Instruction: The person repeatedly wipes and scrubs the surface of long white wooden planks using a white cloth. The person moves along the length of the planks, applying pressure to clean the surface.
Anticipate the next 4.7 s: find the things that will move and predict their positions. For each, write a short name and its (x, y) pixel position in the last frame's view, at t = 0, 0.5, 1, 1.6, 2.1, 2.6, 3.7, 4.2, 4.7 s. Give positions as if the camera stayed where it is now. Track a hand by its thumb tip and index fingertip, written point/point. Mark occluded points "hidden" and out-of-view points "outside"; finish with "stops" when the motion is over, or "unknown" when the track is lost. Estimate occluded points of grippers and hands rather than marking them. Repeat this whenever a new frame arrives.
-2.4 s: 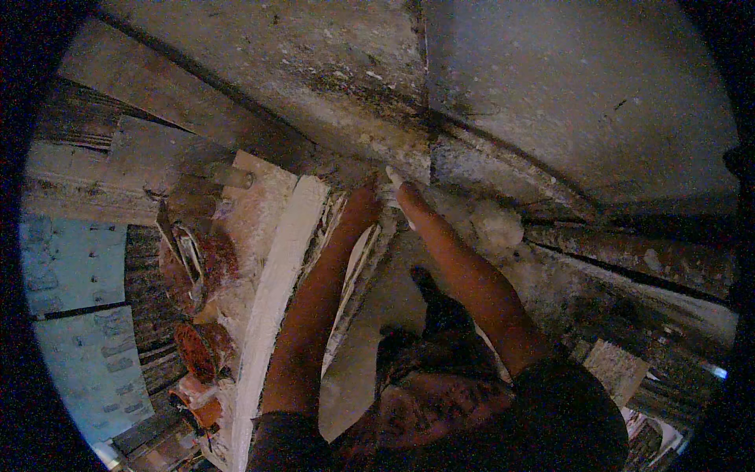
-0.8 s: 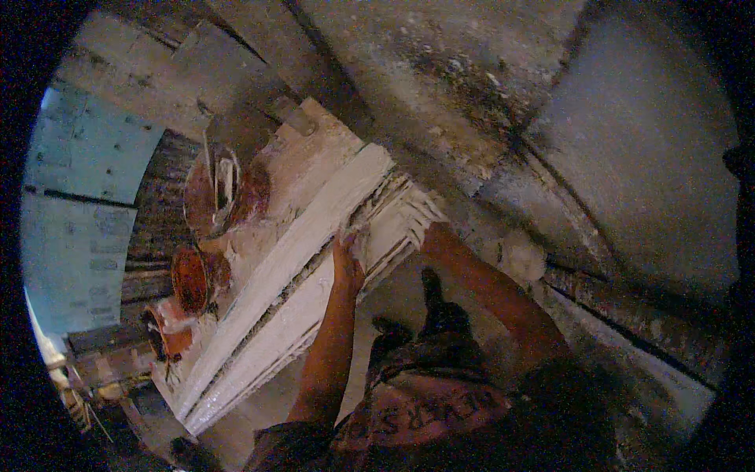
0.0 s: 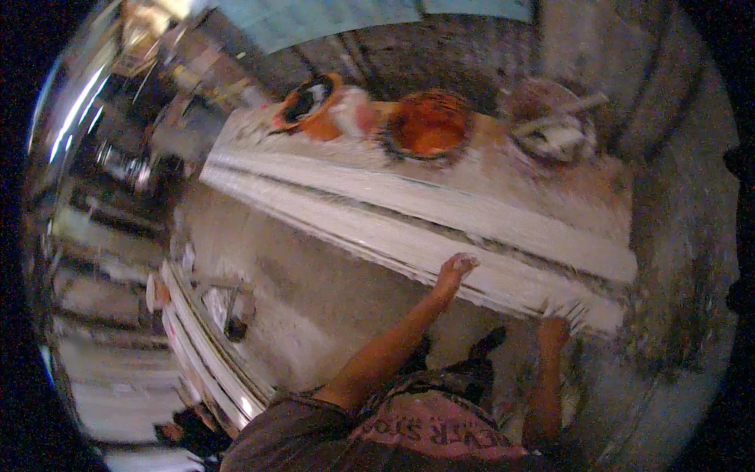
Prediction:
left hand: (472, 266)/(472, 257) (311, 244)/(315, 239) (269, 307)/(274, 303) (272, 294)/(278, 293) (290, 297)/(296, 294) (275, 285)/(279, 279) (218, 225)/(223, 224) (202, 216)/(206, 214) (204, 206)/(209, 204)
right hand: (550, 314)/(560, 310) (368, 247)/(365, 224) (283, 223)/(278, 209) (325, 210)/(325, 208) (487, 274)/(487, 270) (403, 249)/(389, 241) (234, 198)/(230, 188) (214, 185)/(209, 179) (218, 193)/(219, 185)

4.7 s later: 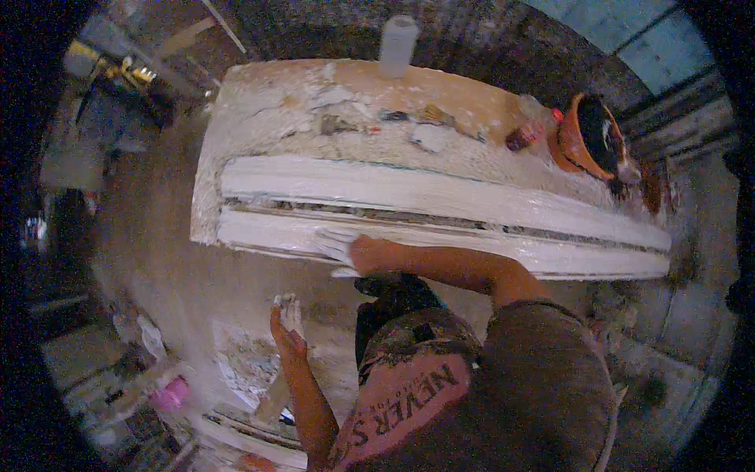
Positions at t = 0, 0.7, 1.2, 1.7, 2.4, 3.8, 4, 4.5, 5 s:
left hand: (278, 307)/(280, 295) (367, 259)/(386, 234) (426, 263)/(448, 240) (530, 274)/(538, 255) (437, 276)/(458, 259) (595, 278)/(603, 266) (576, 281)/(584, 267) (519, 274)/(525, 253) (580, 270)/(589, 254)
right hand: (323, 273)/(306, 252) (422, 240)/(451, 229) (521, 240)/(522, 244) (554, 255)/(555, 255) (476, 261)/(475, 267) (604, 257)/(602, 259) (581, 259)/(579, 260) (531, 276)/(534, 273) (598, 249)/(597, 251)

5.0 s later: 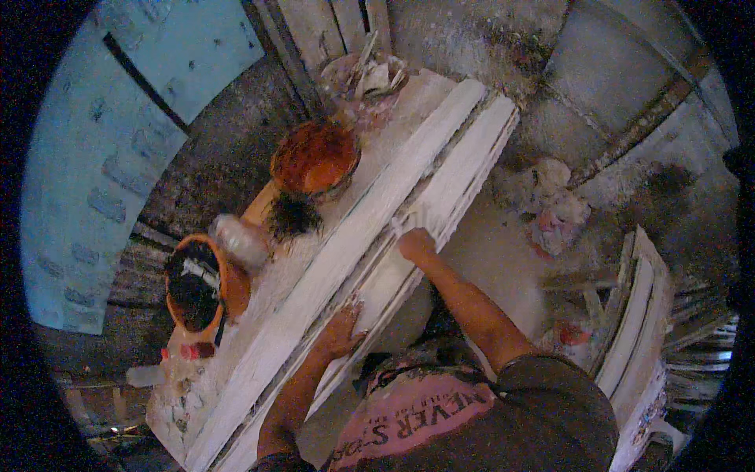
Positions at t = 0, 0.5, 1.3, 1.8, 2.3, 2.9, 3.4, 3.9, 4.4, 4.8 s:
left hand: (365, 334)/(360, 303) (452, 218)/(447, 194) (391, 315)/(386, 289) (424, 257)/(417, 230) (474, 179)/(466, 161) (513, 141)/(506, 126) (458, 240)/(449, 215) (368, 406)/(351, 412) outside outside
right hand: (398, 245)/(403, 244) (478, 155)/(479, 157) (404, 284)/(406, 277) (451, 184)/(454, 184) (492, 154)/(492, 154) (502, 141)/(505, 142) (471, 196)/(459, 184) (381, 310)/(365, 305) (332, 366)/(328, 364) (282, 443)/(265, 441)

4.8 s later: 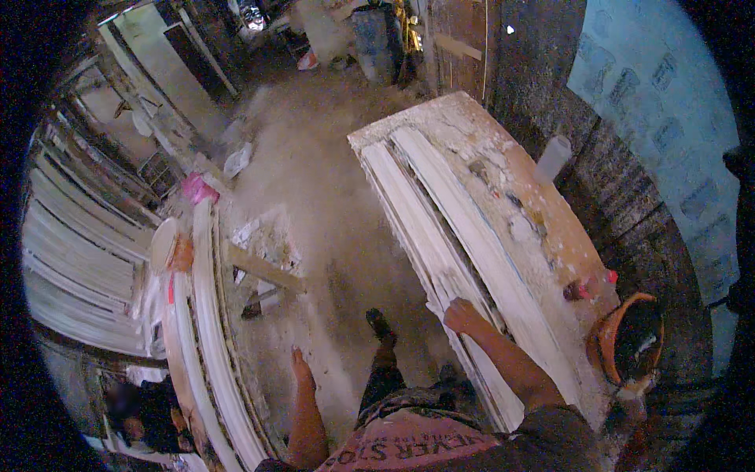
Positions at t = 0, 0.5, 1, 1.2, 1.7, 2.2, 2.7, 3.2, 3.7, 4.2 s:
left hand: (297, 347)/(293, 345) (275, 251)/(274, 253) (289, 187)/(290, 190) (308, 156)/(310, 159) (405, 127)/(411, 119) (409, 144)/(412, 144) (414, 129)/(414, 131) (397, 152)/(402, 152) stops
right hand: (431, 312)/(435, 285) (408, 224)/(414, 226) (392, 177)/(396, 178) (410, 161)/(415, 161) (425, 144)/(427, 140) (407, 155)/(412, 159) (418, 146)/(424, 146) (400, 163)/(407, 167) (420, 169)/(425, 172) (459, 233)/(458, 242)

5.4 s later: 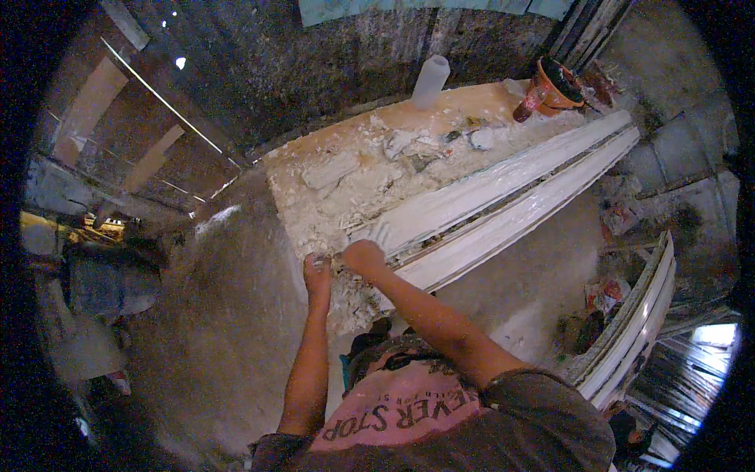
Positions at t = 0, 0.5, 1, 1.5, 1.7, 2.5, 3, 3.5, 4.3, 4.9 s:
left hand: (331, 258)/(318, 251) (382, 254)/(384, 228) (477, 214)/(476, 188) (444, 245)/(452, 221) (388, 274)/(392, 247) (362, 267)/(370, 246) (342, 259)/(346, 237) (373, 247)/(379, 230) (364, 261)/(376, 243) (450, 227)/(454, 214)
right hand: (349, 254)/(357, 256) (413, 233)/(417, 236) (496, 194)/(497, 197) (461, 208)/(465, 209) (413, 232)/(433, 207) (371, 264)/(384, 236) (407, 242)/(408, 232) (366, 300)/(371, 300) (447, 220)/(450, 220) (454, 229)/(459, 234)

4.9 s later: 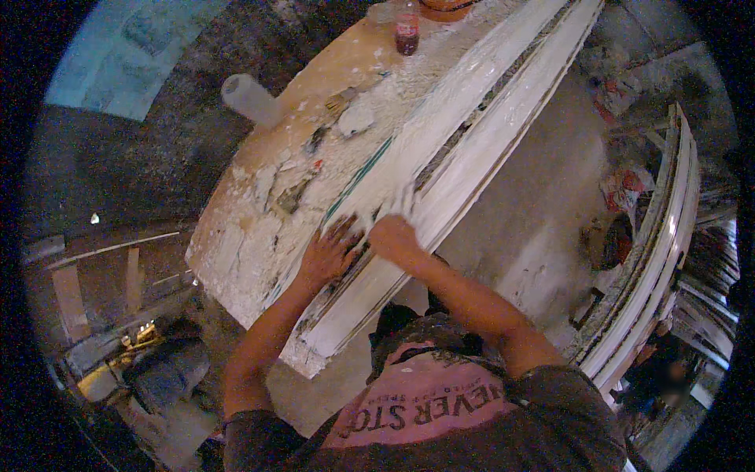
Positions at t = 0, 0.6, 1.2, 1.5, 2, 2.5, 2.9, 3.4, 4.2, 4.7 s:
left hand: (358, 250)/(361, 229) (377, 227)/(382, 200) (456, 117)/(453, 100) (447, 150)/(444, 130) (479, 84)/(476, 68) (406, 186)/(392, 164) (391, 224)/(379, 200) (420, 182)/(420, 162) (445, 139)/(437, 114) (336, 306)/(326, 280)
right hand: (370, 243)/(382, 240) (406, 208)/(411, 205) (483, 87)/(487, 86) (459, 124)/(460, 108) (502, 59)/(501, 41) (458, 117)/(462, 87) (420, 166)/(424, 127) (438, 145)/(452, 144) (462, 124)/(467, 117) (349, 279)/(339, 240)

